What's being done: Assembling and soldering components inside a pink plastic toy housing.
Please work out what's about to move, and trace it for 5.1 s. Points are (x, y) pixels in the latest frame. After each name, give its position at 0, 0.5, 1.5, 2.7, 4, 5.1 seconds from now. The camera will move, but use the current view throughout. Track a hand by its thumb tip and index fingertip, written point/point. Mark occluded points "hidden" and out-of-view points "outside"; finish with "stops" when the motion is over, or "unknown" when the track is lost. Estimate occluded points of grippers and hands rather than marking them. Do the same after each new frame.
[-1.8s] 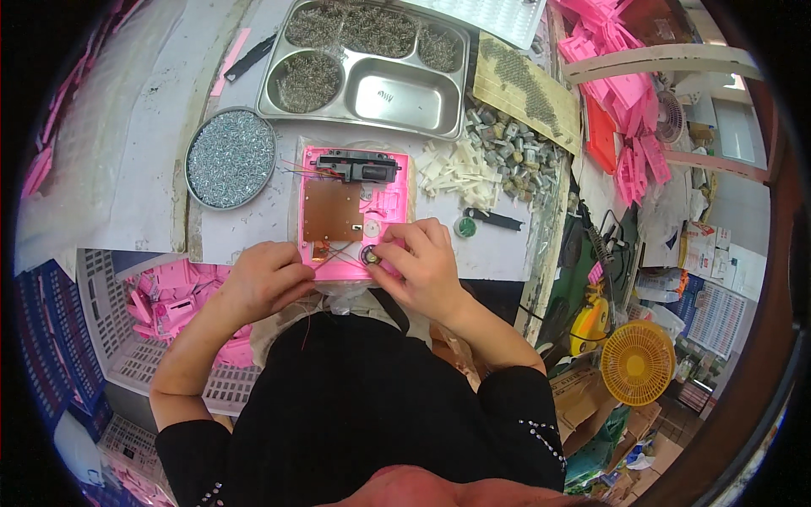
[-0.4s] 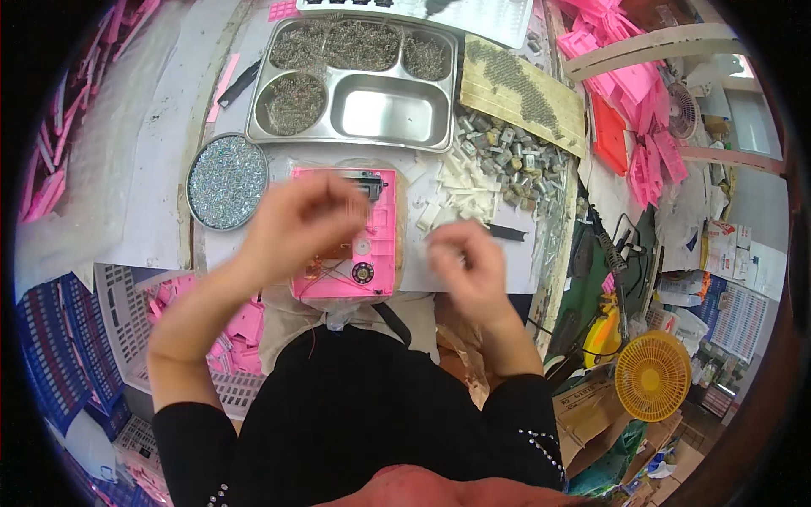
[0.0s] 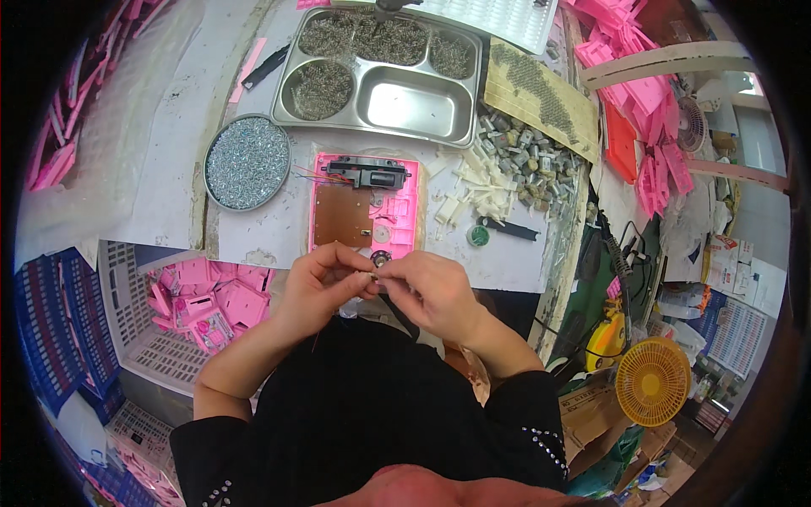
white plastic latch piece: (378, 278) (454, 283) (456, 293) (393, 236) stops
small metal spring: (371, 276) (434, 282) (433, 295) (376, 235) hidden hidden
left hand: (362, 279)/(363, 266) (383, 225)/(381, 212) (391, 235)/(384, 226) (360, 260)/(370, 250) (358, 265)/(366, 255) (514, 225)/(506, 222)
right hand: (386, 289)/(383, 272) (449, 309)/(443, 274) (447, 313)/(450, 281) (409, 245)/(408, 233) (503, 155)/(508, 138) (504, 227)/(522, 204)

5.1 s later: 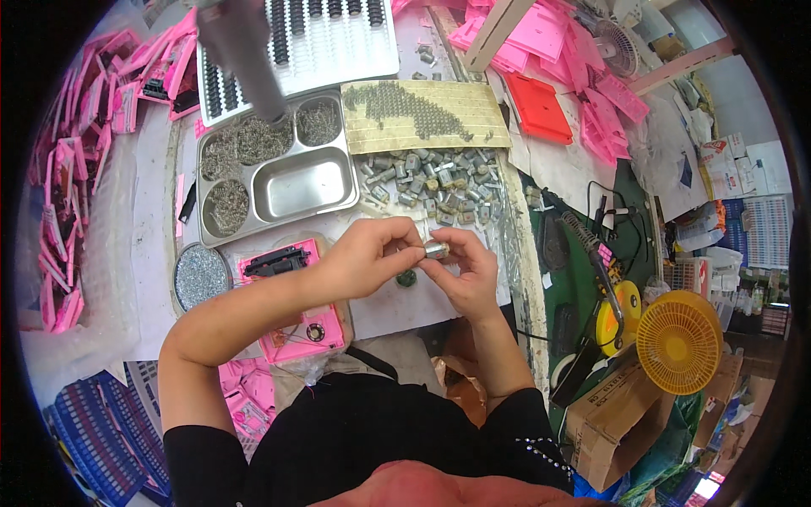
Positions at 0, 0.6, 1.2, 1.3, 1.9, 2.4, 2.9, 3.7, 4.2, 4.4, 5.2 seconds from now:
small silver motor: (436, 250) (453, 249) (432, 277) (422, 277) (425, 269) (347, 337) (347, 343) (320, 338) (338, 304) (332, 289) (331, 284)
red and black motor wires: (243, 278) (243, 278) (243, 278) (243, 278) (243, 278) (243, 278) (243, 278) (243, 278) (249, 279) (264, 277) (284, 290)
left hand: (420, 259)/(415, 257) (372, 116)/(363, 115) (313, 303)/(314, 296) (291, 323)/(291, 318) (309, 351)/(308, 345) (335, 351)/(319, 329) (335, 353)/(320, 335) (314, 347)/(303, 341) (256, 292)/(242, 278) (259, 287)/(248, 269) (281, 311)/(272, 307)
right hand: (422, 261)/(433, 231) (442, 257)/(451, 233) (430, 291)/(429, 266) (424, 292)/(420, 265) (423, 282)/(419, 256) (353, 352)/(341, 316) (352, 354)/(340, 326) (335, 348)/(319, 339) (344, 311)/(335, 300) (338, 294)/(329, 278) (337, 294)/(331, 278)

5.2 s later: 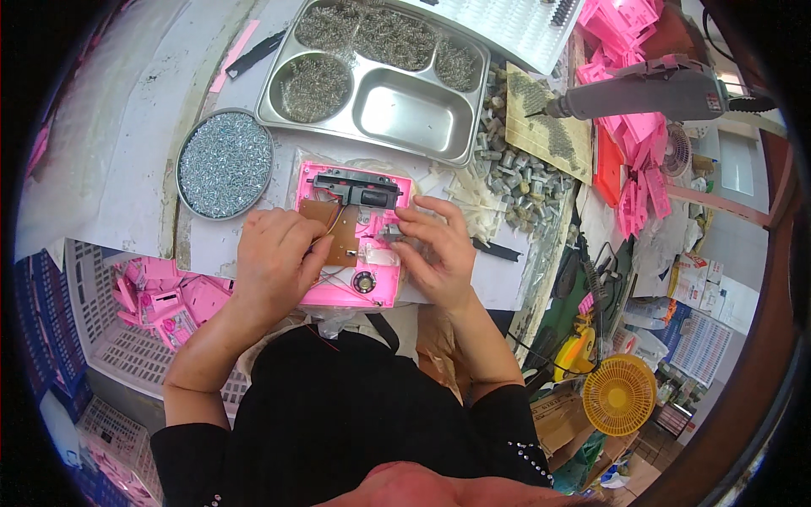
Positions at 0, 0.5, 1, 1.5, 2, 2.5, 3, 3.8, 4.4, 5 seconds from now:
black-handled soldering iron: (593, 281) (593, 281) (593, 281) (593, 281) (593, 281) (593, 281) (596, 336) (477, 305) stops
red and black motor wires: (335, 218) (346, 222) (340, 221) (330, 208) (390, 214) (376, 215) (374, 221) (373, 229) stops
left hand: (323, 241)/(320, 235) (340, 266)/(342, 258) (318, 262)/(323, 251) (297, 255)/(295, 221) (376, 223)/(383, 211) (367, 219)/(364, 216) (374, 230)/(372, 225) (371, 236)/(373, 226) stops
right hand: (394, 246)/(403, 229) (393, 239)/(400, 220) (398, 238)/(403, 217) (363, 223)/(363, 215) (393, 224)/(401, 215) (405, 245)/(414, 232) (593, 312)/(599, 313) (434, 293)/(450, 280) stops

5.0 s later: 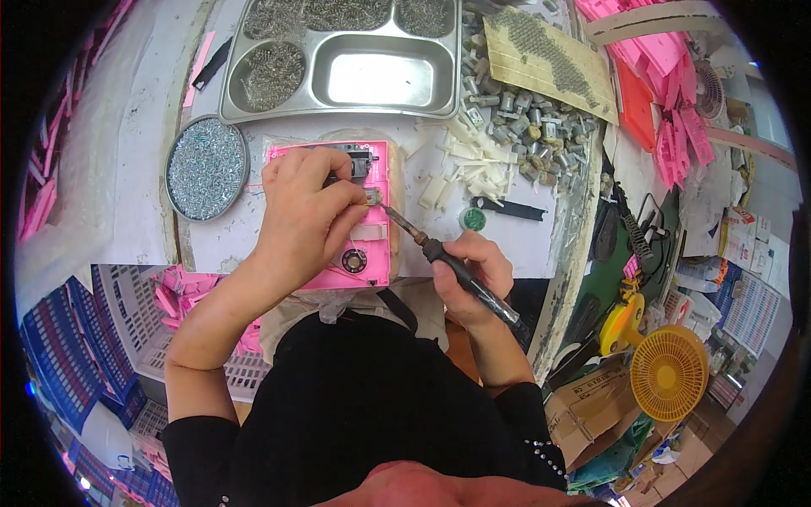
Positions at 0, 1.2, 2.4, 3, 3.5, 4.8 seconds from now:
black-handled soldering iron: (463, 274) (477, 269) (461, 268) (466, 269) (474, 272) (356, 209)
red and black motor wires: (365, 204) (364, 198) hidden hidden hidden (331, 185)
left hand: (354, 213)/(353, 201) (354, 211)/(362, 197) (360, 199)/(358, 197) (358, 200)/(361, 193) (360, 207)/(360, 180) (314, 189)/(318, 174)
right hand: (431, 263)/(447, 247) (445, 260)/(462, 242) (426, 255)/(444, 237) (433, 254)/(451, 236) (443, 253)/(460, 239) (347, 198)/(348, 149)

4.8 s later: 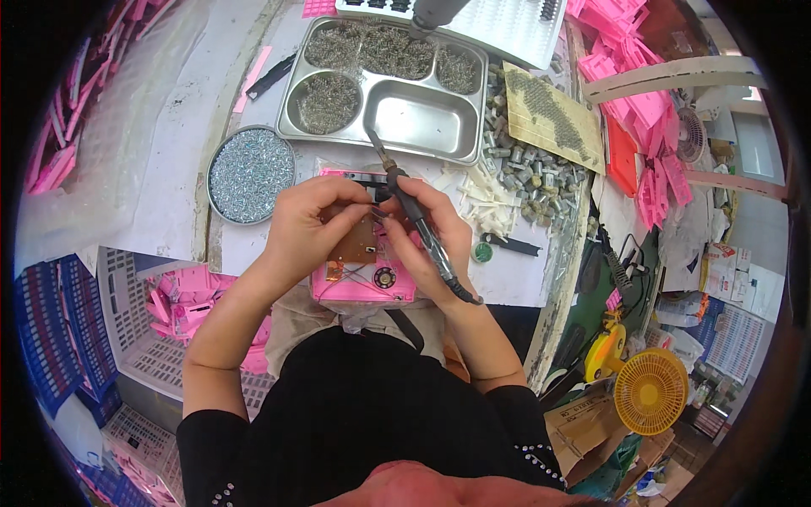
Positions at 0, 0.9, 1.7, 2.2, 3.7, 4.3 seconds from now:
black-handled soldering iron: (421, 226) (467, 250) (449, 282) (453, 283) (472, 285) (499, 290)
red and black motor wires: (376, 209) (379, 216) (377, 214) (378, 214) (379, 218) (355, 205)
left hand: (359, 210)/(365, 198) (367, 218)/(361, 213) (361, 216)/(355, 209) (362, 215)/(355, 210) (364, 215)/(358, 211) (388, 258)/(392, 247)
right hand: (388, 222)/(398, 181) (429, 243)/(449, 212) (424, 273)/(430, 256) (430, 273)/(433, 256) (446, 275)/(457, 257) (475, 279)/(490, 263)

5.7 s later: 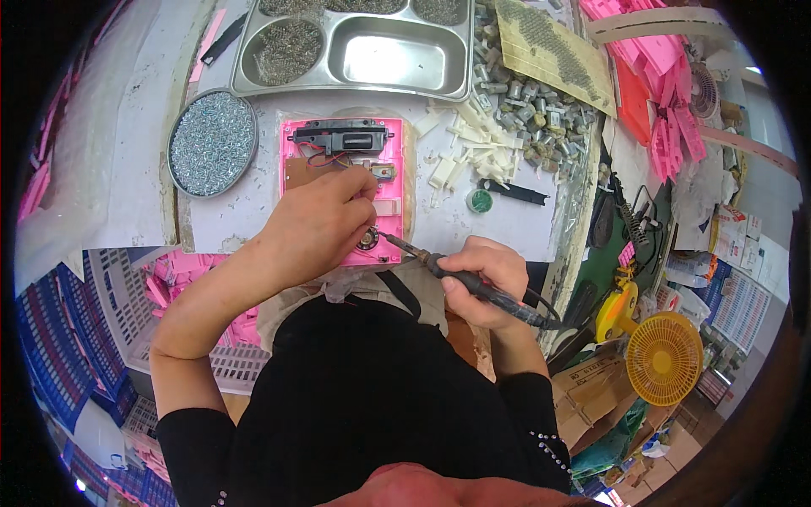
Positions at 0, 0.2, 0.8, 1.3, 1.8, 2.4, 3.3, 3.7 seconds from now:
black-handled soldering iron: (471, 284) (469, 283) (470, 285) (477, 286) (449, 255) (406, 247) (467, 268) (466, 269)
thin pale speaker wires: (369, 229) (370, 230) (369, 229) (371, 228) (343, 243) (350, 236) (361, 227) (362, 226)
left hand: (362, 227)/(363, 218) (364, 228)/(366, 219) (361, 229)/(362, 219) (363, 231)/(364, 220) (345, 211)/(347, 199) (352, 214)/(349, 206) (355, 227)/(354, 222) (355, 227)/(354, 222)
right hand: (443, 280)/(445, 264) (440, 279)/(442, 261) (440, 282)/(443, 266) (449, 280)/(452, 265) (411, 254)/(434, 221) (383, 249)/(388, 214) (434, 266)/(437, 248) (434, 266)/(436, 248)

